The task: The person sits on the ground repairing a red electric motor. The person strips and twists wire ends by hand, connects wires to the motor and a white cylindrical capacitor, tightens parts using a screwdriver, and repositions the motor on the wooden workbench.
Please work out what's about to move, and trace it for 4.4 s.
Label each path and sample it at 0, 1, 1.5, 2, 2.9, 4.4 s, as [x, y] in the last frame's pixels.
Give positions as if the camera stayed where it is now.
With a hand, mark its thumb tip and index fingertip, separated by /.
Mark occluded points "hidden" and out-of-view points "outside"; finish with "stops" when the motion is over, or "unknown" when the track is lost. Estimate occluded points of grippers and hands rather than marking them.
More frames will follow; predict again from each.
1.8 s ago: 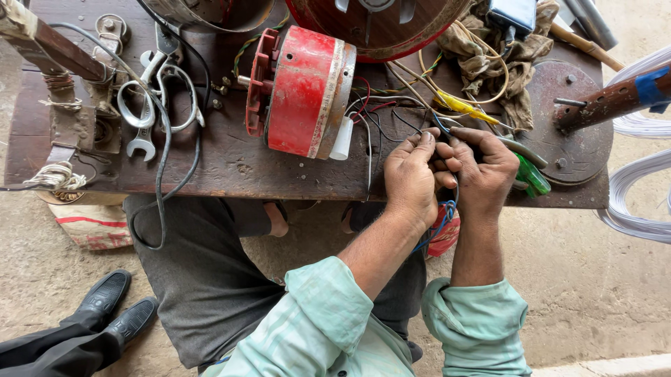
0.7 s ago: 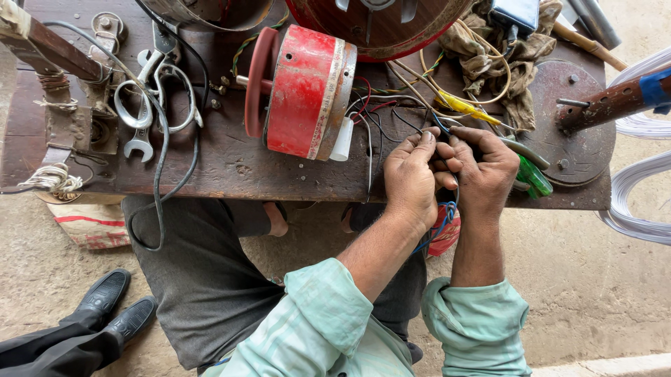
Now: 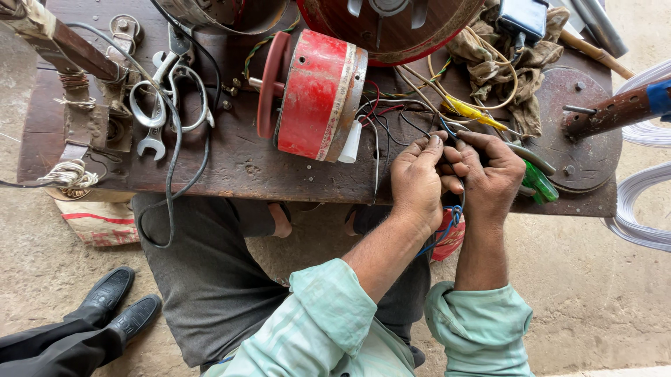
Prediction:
blue and black test wires: [455, 215] [360, 290] [332, 281] [309, 283] [301, 300] [301, 300]
left hand: [435, 137]/[446, 135] [331, 247]/[340, 243] [324, 275]/[316, 246] [317, 279]/[299, 246] [364, 211]/[389, 191] [371, 209]/[376, 184]
right hand: [462, 144]/[462, 134] [387, 242]/[388, 229] [365, 274]/[374, 256] [407, 289]/[408, 265] [407, 202]/[404, 192] [432, 229]/[435, 222]

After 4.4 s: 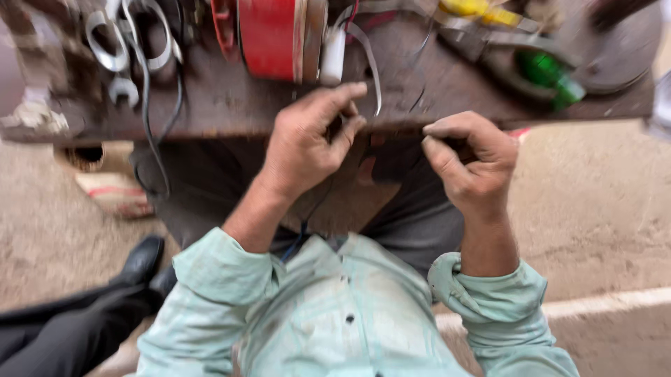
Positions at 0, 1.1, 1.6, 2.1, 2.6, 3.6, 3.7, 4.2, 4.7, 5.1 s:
blue and black test wires: [304, 225] [351, 206] [402, 209] [429, 173] [421, 163] [417, 160] stops
left hand: [361, 123]/[362, 90] [338, 218]/[336, 214] [381, 184]/[392, 201] [415, 182]/[420, 189] [407, 178]/[416, 183] [403, 175]/[413, 181] [400, 174]/[411, 181] stops
right hand: [430, 138]/[432, 130] [369, 188]/[356, 191] [523, 129]/[520, 99] [491, 50]/[489, 56] [475, 43]/[479, 51] [470, 50]/[471, 63] [468, 48]/[470, 62] [471, 47]/[471, 60] [466, 50]/[467, 63] [464, 45]/[467, 59]

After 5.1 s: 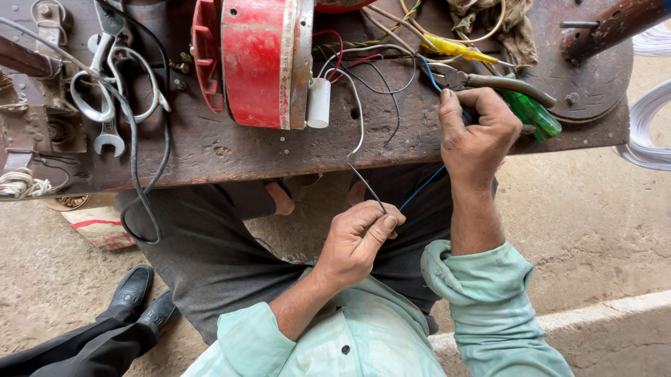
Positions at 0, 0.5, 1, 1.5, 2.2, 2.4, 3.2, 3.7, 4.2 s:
blue and black test wires: [404, 205] [401, 207] [402, 208] [409, 219] [342, 227] [338, 232] [336, 236] [339, 238] [342, 242]
left hand: [392, 218]/[399, 221] [385, 213]/[396, 218] [385, 212]/[397, 219] [397, 230]/[399, 225] [334, 223]/[342, 221] [329, 229]/[338, 226] [328, 234]/[337, 231] [330, 236]/[340, 232] [334, 238]/[345, 235]
right hand: [447, 89]/[451, 102] [443, 92]/[448, 103] [453, 95]/[454, 108] [485, 162]/[478, 173] [393, 153]/[389, 141] [380, 143]/[360, 134] [382, 151]/[359, 142] [374, 157]/[357, 141] [372, 146]/[374, 142]

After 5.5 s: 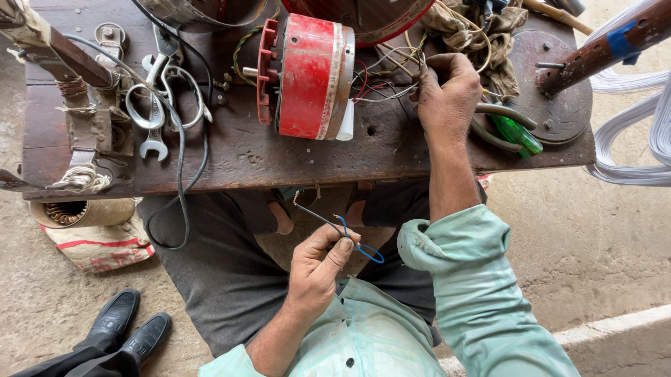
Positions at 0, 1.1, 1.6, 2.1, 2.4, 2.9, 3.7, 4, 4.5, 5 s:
blue and black test wires: [355, 244] [379, 232] [404, 214] [409, 196] [402, 196] [401, 192] [399, 195] [399, 193] [402, 229] [360, 216]
left hand: [349, 243]/[358, 241] [372, 227]/[378, 226] [415, 185]/[416, 179] [404, 189]/[395, 201] [398, 184]/[390, 196] [397, 175]/[389, 190] [396, 174]/[391, 187] [396, 173]/[390, 187] [400, 214]/[398, 212] [352, 223]/[361, 218]
right hand: [424, 66]/[426, 64] [434, 148]/[432, 149] [450, 190]/[447, 183] [461, 115]/[474, 110] [455, 106]/[458, 106] [440, 102]/[442, 98] [439, 103]/[440, 100] [441, 105]/[441, 103] [442, 187]/[449, 179] [373, 237]/[379, 227]

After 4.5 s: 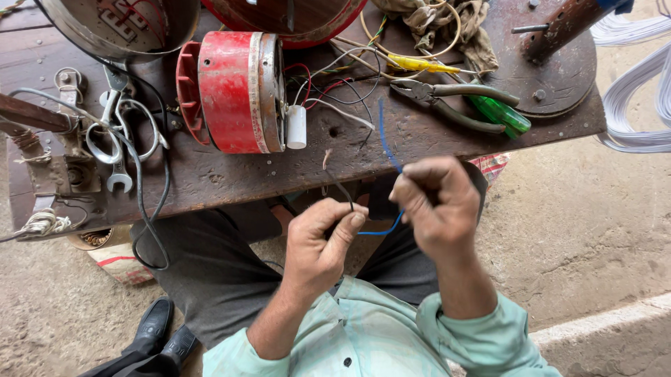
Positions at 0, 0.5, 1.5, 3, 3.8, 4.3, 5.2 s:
blue and black test wires: [366, 232] [315, 226] [308, 263] [309, 254] [327, 238] [311, 257] [300, 248]
left hand: [360, 217]/[361, 215] [315, 230]/[327, 224] [314, 250]/[323, 250] [319, 237]/[331, 242] [344, 241]/[327, 244] [315, 275]/[300, 261] [307, 255]/[306, 243]
right hand: [405, 183]/[413, 173] [331, 245]/[334, 235] [384, 93]/[385, 94] [389, 54]/[390, 49] [372, 237]/[372, 229] [401, 224]/[406, 217] [325, 268]/[327, 256]

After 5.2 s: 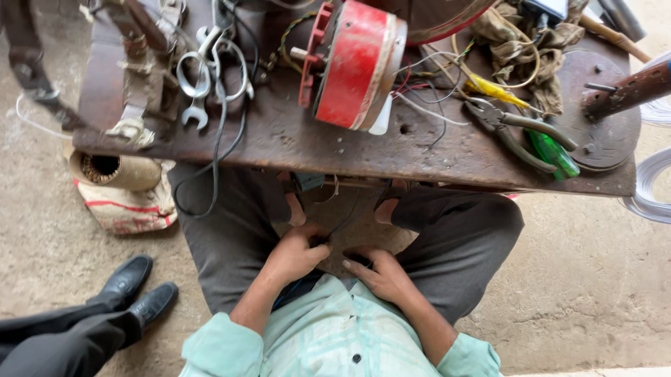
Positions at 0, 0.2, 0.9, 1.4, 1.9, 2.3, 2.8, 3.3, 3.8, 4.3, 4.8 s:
blue and black test wires: [331, 236] [340, 239] [329, 254] [329, 254] [329, 254] [329, 254] [329, 254] hidden hidden hidden hidden
yellow tester screwdriver: [496, 92] [496, 92] [496, 92] [496, 92] [473, 83] [475, 84] [534, 134] [456, 162] [462, 165] [463, 166] [523, 194]
left hand: [330, 246]/[329, 234] [336, 247]/[329, 243] [335, 234]/[317, 217] [385, 125]/[344, 51] [345, 113]/[337, 46] [349, 132]/[337, 54] [405, 170]/[415, 155] [432, 146]/[437, 140] [436, 143]/[447, 138] [431, 135]/[442, 132] [404, 169]/[415, 151]
right hand: [346, 263]/[346, 252] [339, 255]/[336, 244] [460, 144]/[483, 117] [481, 141]/[483, 129] [482, 91]/[486, 81] [476, 97]/[484, 81] [521, 140]/[521, 137] [443, 157]/[454, 148] [450, 161]/[458, 158] [451, 170]/[458, 166] [540, 178]/[527, 184]

